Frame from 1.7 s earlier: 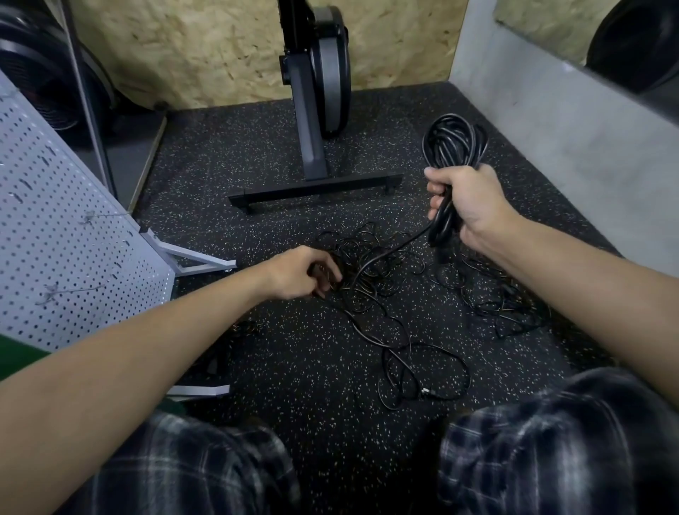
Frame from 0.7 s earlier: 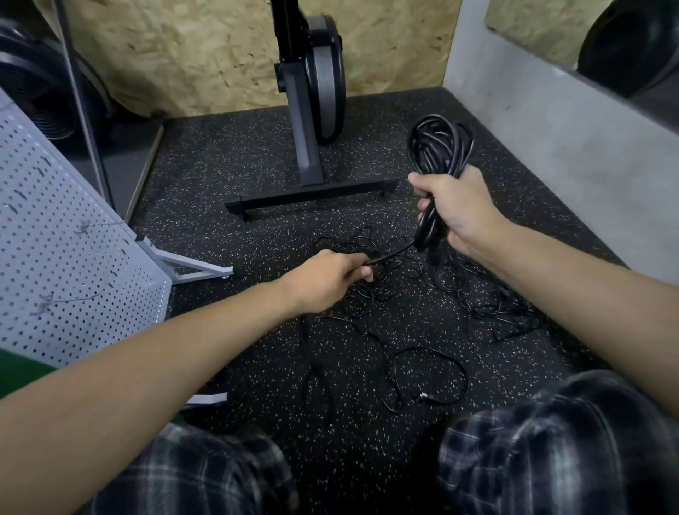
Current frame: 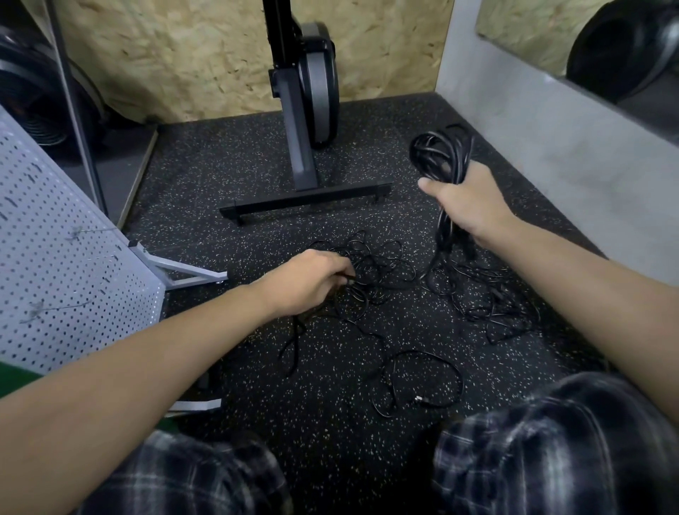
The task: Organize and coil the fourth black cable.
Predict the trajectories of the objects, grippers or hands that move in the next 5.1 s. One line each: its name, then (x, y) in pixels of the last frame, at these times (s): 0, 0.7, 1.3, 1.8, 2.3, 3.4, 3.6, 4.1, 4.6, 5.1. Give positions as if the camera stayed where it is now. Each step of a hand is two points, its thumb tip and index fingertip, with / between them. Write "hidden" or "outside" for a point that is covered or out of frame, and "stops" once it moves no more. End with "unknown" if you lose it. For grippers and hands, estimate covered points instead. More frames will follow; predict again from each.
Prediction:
long black power cable: (446, 181) (382, 247) (421, 236) (447, 221) (447, 211) (391, 216) (402, 209) (441, 191) (402, 237) (388, 255)
left hand: (340, 276)/(350, 274) (362, 226)/(325, 226) (331, 246)/(325, 252) (277, 333)/(261, 334) (312, 323)/(303, 305) (386, 263)/(383, 284) (387, 261)/(375, 290) (351, 290)/(334, 311) (379, 260)/(355, 249) (378, 249)/(341, 225)
right hand: (418, 181)/(422, 175) (341, 275)/(342, 250) (399, 237)/(416, 245) (428, 218)/(436, 227) (424, 209)/(428, 214) (368, 227)/(366, 225) (377, 216)/(375, 216) (414, 198)/(420, 196) (360, 216)/(379, 237) (366, 287)/(367, 273)

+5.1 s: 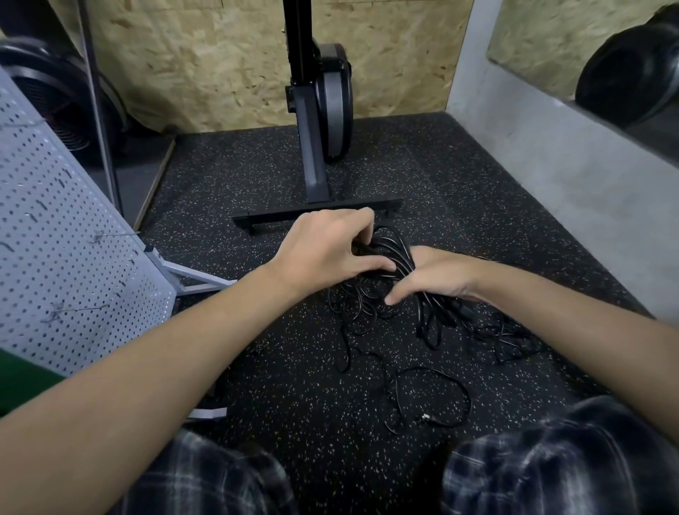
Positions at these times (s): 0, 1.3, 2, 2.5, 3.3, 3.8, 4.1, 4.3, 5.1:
long black power cable: (405, 271) (421, 225) (430, 223) (426, 239) (414, 269) (412, 236) (403, 248) (404, 240) (415, 248)
left hand: (396, 264)/(361, 239) (390, 273)/(392, 293) (375, 315)/(366, 321) (367, 272)/(359, 275) (374, 257)/(351, 252) (381, 273)/(379, 299) (386, 297)/(392, 317) (386, 303)/(385, 322) (383, 277)/(374, 282)
right hand: (382, 301)/(382, 287) (397, 228)/(398, 231) (409, 233)/(416, 228) (399, 247)/(408, 230) (395, 284)/(399, 287) (389, 240)/(385, 239) (380, 259)/(375, 258) (381, 253)/(383, 246) (377, 258)/(391, 238)

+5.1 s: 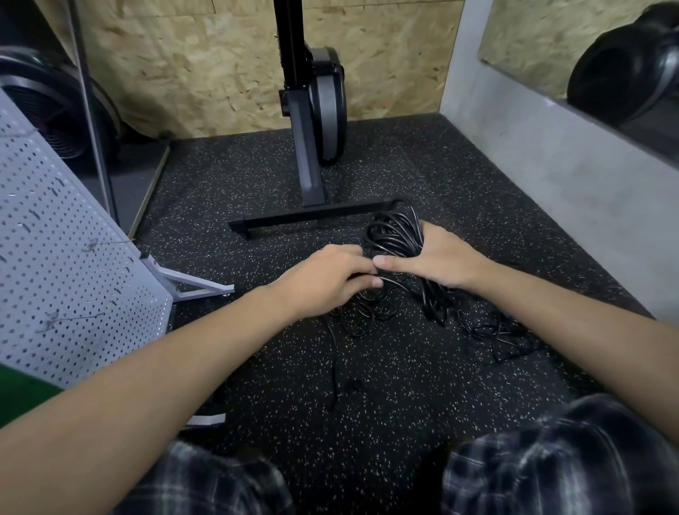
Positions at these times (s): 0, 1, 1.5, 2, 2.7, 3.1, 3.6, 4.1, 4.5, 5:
long black power cable: (408, 250) (398, 270) (416, 240) (391, 223) (422, 218) (420, 228) (399, 276) (390, 307) (369, 329) (363, 262)
left hand: (377, 280)/(369, 285) (372, 263)/(347, 254) (321, 238)/(324, 260) (372, 244)/(361, 255) (359, 300)/(353, 314) (377, 282)/(384, 273) (389, 272)/(360, 251) (367, 252)/(342, 249) (363, 284)/(336, 265) (338, 264)/(346, 267)
right hand: (371, 261)/(385, 240) (382, 284)/(359, 232) (398, 253)/(399, 204) (374, 239)/(374, 222) (402, 235)/(418, 207) (379, 246)/(411, 203) (374, 303)/(372, 272) (353, 260)/(364, 319) (383, 359)/(378, 338) (372, 295)/(348, 201)

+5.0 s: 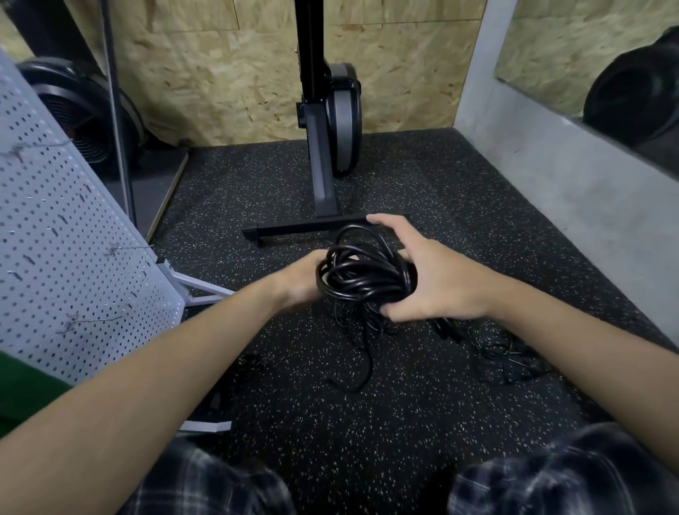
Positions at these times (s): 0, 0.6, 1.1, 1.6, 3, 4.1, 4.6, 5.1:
long black power cable: (377, 278) (427, 235) (418, 289) (371, 313) (425, 248) (369, 294) (405, 253) (422, 262)
left hand: (351, 279)/(359, 282) (389, 303)/(397, 307) (409, 288)/(404, 282) (379, 271)/(364, 262) (404, 317)/(385, 328) (350, 260)/(353, 265) (363, 259)/(359, 261) (389, 277)/(391, 255)
right hand: (385, 313)/(365, 219) (407, 255)/(422, 212) (424, 308)/(396, 277) (388, 336)/(371, 309) (424, 270)/(426, 244) (372, 312)/(385, 303) (397, 277)/(413, 274) (408, 270)/(407, 260)

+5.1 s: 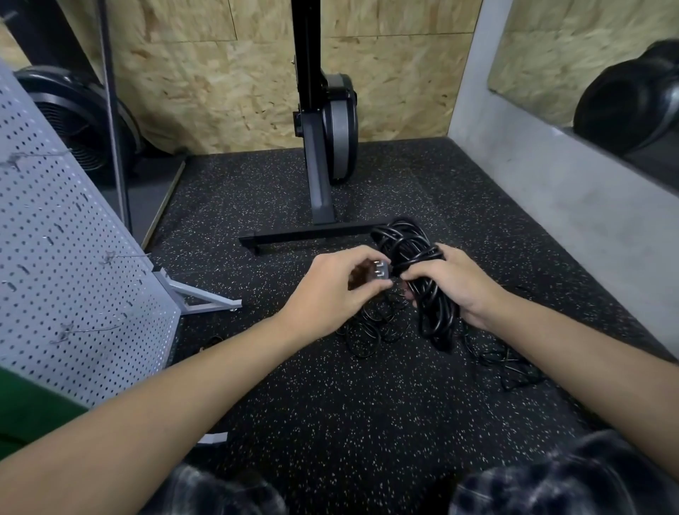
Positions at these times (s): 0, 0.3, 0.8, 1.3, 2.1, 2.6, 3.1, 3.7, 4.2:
long black power cable: (420, 271) (418, 270) (406, 260) (400, 268) (391, 284) (400, 269) (402, 272) (400, 284) (393, 293)
left hand: (388, 286)/(389, 264) (393, 271)/(383, 243) (386, 260)/(389, 253) (381, 268)/(392, 245) (370, 277)/(375, 268) (366, 245)/(372, 241) (345, 250)/(354, 246) (353, 264)/(358, 255) (353, 279)/(345, 236)
right hand: (407, 278)/(405, 268) (405, 277)/(405, 263) (394, 271)/(405, 252) (390, 275)/(399, 257) (378, 291)/(392, 278) (376, 264)/(380, 252) (387, 273)/(385, 260) (387, 284)/(381, 274) (379, 295)/(370, 280)

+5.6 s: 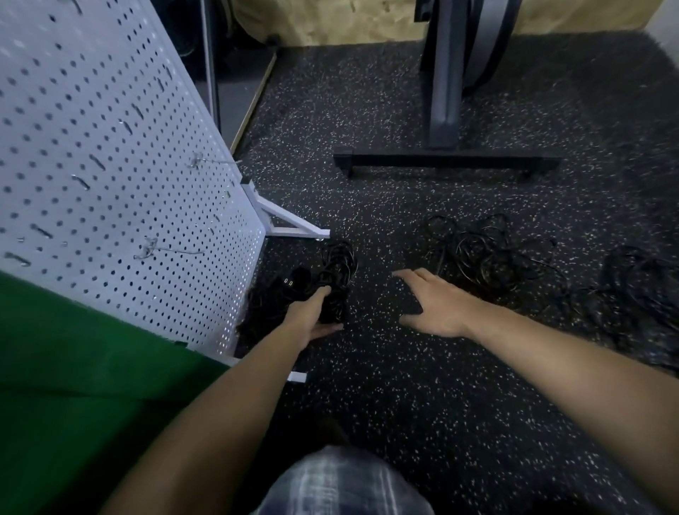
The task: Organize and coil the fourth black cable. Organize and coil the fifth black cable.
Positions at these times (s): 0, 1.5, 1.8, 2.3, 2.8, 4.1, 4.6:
long black power cable: (336, 278) (350, 273) (350, 273) hidden hidden hidden hidden
tangled black cable: (483, 258) (483, 258) (482, 286) (518, 270) (535, 232) (512, 260) (543, 270)
left hand: (334, 289)/(330, 304) (461, 293)/(480, 270) (463, 303)/(463, 297) (514, 245)/(522, 245) (545, 168)/(533, 181) (501, 205)/(527, 212) (555, 231)/(531, 218)
right hand: (398, 319)/(392, 268) (544, 334)/(543, 304) (551, 334)/(545, 308) (593, 290)/(568, 258) (643, 248)/(621, 229) (648, 207)/(632, 228) (636, 248)/(633, 254)

